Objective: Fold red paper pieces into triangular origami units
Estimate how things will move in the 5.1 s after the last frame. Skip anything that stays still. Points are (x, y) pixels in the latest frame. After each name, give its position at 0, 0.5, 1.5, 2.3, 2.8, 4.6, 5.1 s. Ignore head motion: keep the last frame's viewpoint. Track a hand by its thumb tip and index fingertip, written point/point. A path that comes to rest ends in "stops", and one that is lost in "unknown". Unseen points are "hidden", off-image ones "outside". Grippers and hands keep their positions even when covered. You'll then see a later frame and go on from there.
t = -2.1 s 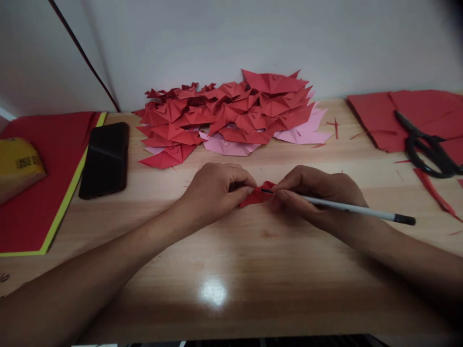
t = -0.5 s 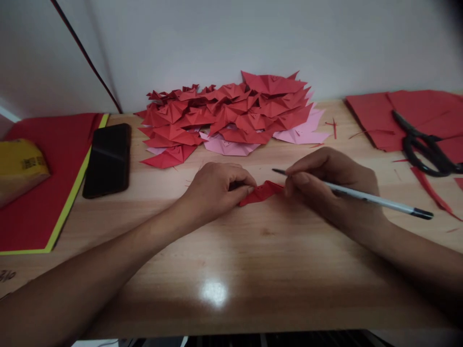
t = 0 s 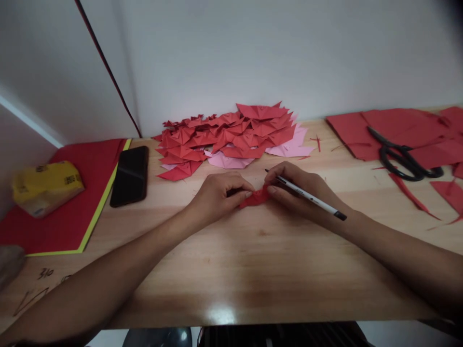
white pen with black ends: (307, 195) (322, 180) (343, 174) (335, 176) (330, 144) (309, 142) (309, 142)
small folded red origami unit: (255, 198) (257, 187) (261, 176) (215, 119) hidden hidden hidden
left hand: (248, 193)/(256, 195) (247, 193)/(249, 187) (248, 180)/(236, 179) (206, 113)/(204, 119) (233, 152)/(239, 151) (250, 178)/(252, 182) (250, 178)/(252, 182)
right hand: (271, 190)/(270, 183) (279, 176)/(278, 173) (301, 165)/(292, 167) (295, 164)/(290, 171) (330, 137)/(318, 123) (339, 118)/(345, 107) (335, 127)/(333, 126)

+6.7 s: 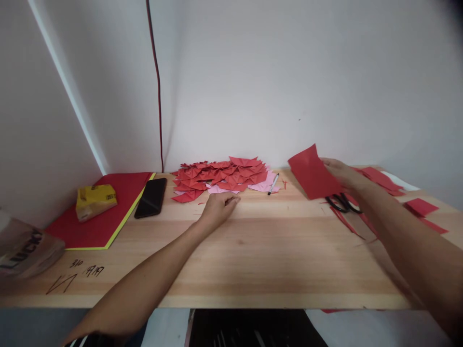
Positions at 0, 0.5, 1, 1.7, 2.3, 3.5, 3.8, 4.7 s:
red paper sheet: (313, 173) (260, 211) (261, 217) (263, 211) (240, 212) (236, 217) stops
left hand: (237, 200)/(240, 201) (249, 201)/(245, 200) (246, 198)/(242, 194) (246, 213)/(247, 218) (240, 225)/(235, 232) (228, 231)/(238, 227) stops
right hand: (308, 165)/(305, 172) (269, 184)/(254, 193) (263, 200)/(257, 206) (270, 198)/(267, 197) (264, 221)/(261, 217) (256, 212)/(264, 218) (260, 212)/(265, 219) (262, 210)/(260, 212)

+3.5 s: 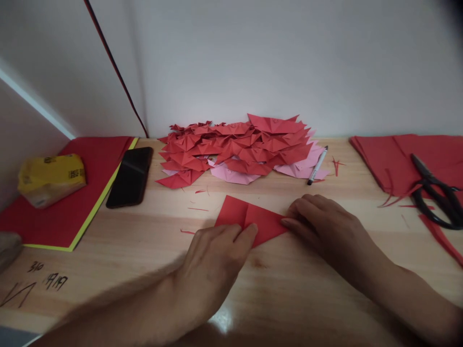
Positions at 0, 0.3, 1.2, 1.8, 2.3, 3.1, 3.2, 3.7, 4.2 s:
red paper sheet: (250, 221) (250, 222) (250, 221) (249, 217) (251, 212) (244, 211) (245, 211) (249, 213) (248, 226)
left hand: (238, 242)/(252, 233) (234, 244)/(250, 233) (235, 242)/(250, 233) (237, 238)/(249, 233) (248, 239)/(252, 229) (270, 267)/(262, 239) (269, 267)/(261, 239) (263, 262)/(263, 233) (243, 288)/(239, 251)
right hand: (285, 218)/(297, 225) (293, 218)/(297, 227) (298, 218)/(291, 216) (283, 255)/(262, 238) (290, 253)/(261, 234) (292, 262)/(277, 232) (301, 264)/(291, 230) (261, 275)/(258, 235) (270, 286)/(261, 246)

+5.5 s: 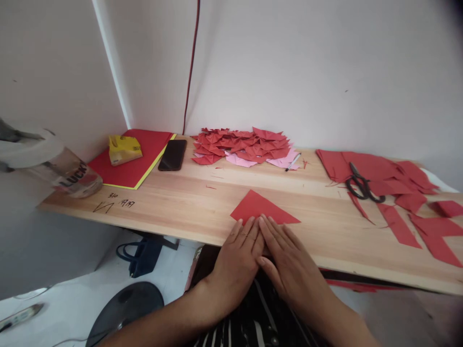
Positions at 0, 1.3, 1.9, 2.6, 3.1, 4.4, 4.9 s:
red paper sheet: (260, 208) (260, 211) (254, 211) (259, 232) (273, 194) (241, 145) (251, 154)
black scissors: (360, 185) (360, 185) (360, 185) (360, 185) (360, 185) hidden (285, 189)
left hand: (263, 253)/(265, 228) (247, 255)/(257, 234) (248, 257)/(257, 235) (246, 254)/(254, 239) (261, 202)/(265, 194) (241, 154)/(239, 144) (249, 162)/(248, 153)
right hand: (261, 253)/(260, 218) (284, 254)/(283, 226) (268, 227)/(267, 205) (290, 260)/(274, 248) (272, 226)/(264, 211) unknown

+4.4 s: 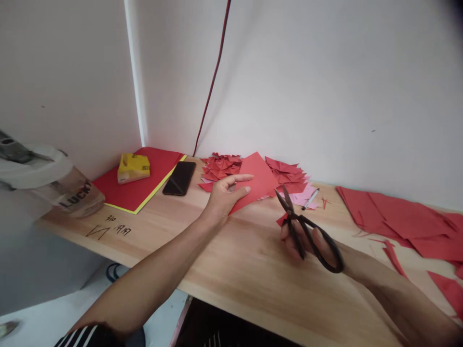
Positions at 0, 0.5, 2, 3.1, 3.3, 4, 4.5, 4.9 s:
red paper sheet: (254, 180) (265, 190) (271, 197) (270, 199) (273, 202) (273, 205) (280, 211) (281, 217)
small red paper scrap: hidden (277, 229) (278, 233) (284, 234) (281, 234) (282, 236) (282, 241) hidden
left hand: (253, 190)/(252, 178) (261, 200)/(260, 188) (267, 208)/(267, 194) (268, 209)/(269, 195) (271, 213)/(273, 198) (273, 216)/(275, 200) (276, 222)/(279, 206) (279, 226)/(283, 211)

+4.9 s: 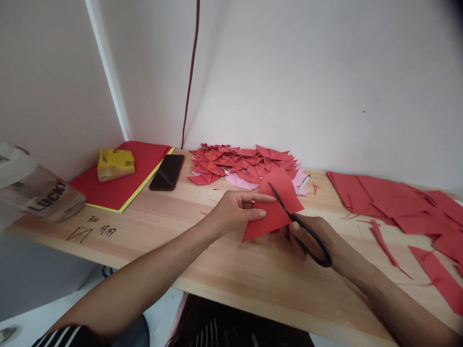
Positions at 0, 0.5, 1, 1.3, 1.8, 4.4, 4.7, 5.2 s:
red paper sheet: (271, 206) (270, 207) (270, 222) (269, 222) (239, 195) (249, 210) (255, 211) (258, 212)
black scissors: (299, 226) (297, 225) (298, 225) (296, 223) (338, 211) hidden (347, 220) (353, 228)
left hand: (270, 215)/(273, 199) (270, 217)/(274, 201) (274, 224)/(281, 209) (271, 223)/(280, 209) (241, 186)/(246, 181) (253, 206)/(245, 198) (256, 204)/(243, 191) (259, 202)/(254, 191)
right hand: (287, 223)/(287, 239) (292, 226)/(289, 242) (286, 227)/(299, 250) (285, 224)/(303, 251) (345, 195)/(319, 229) unknown

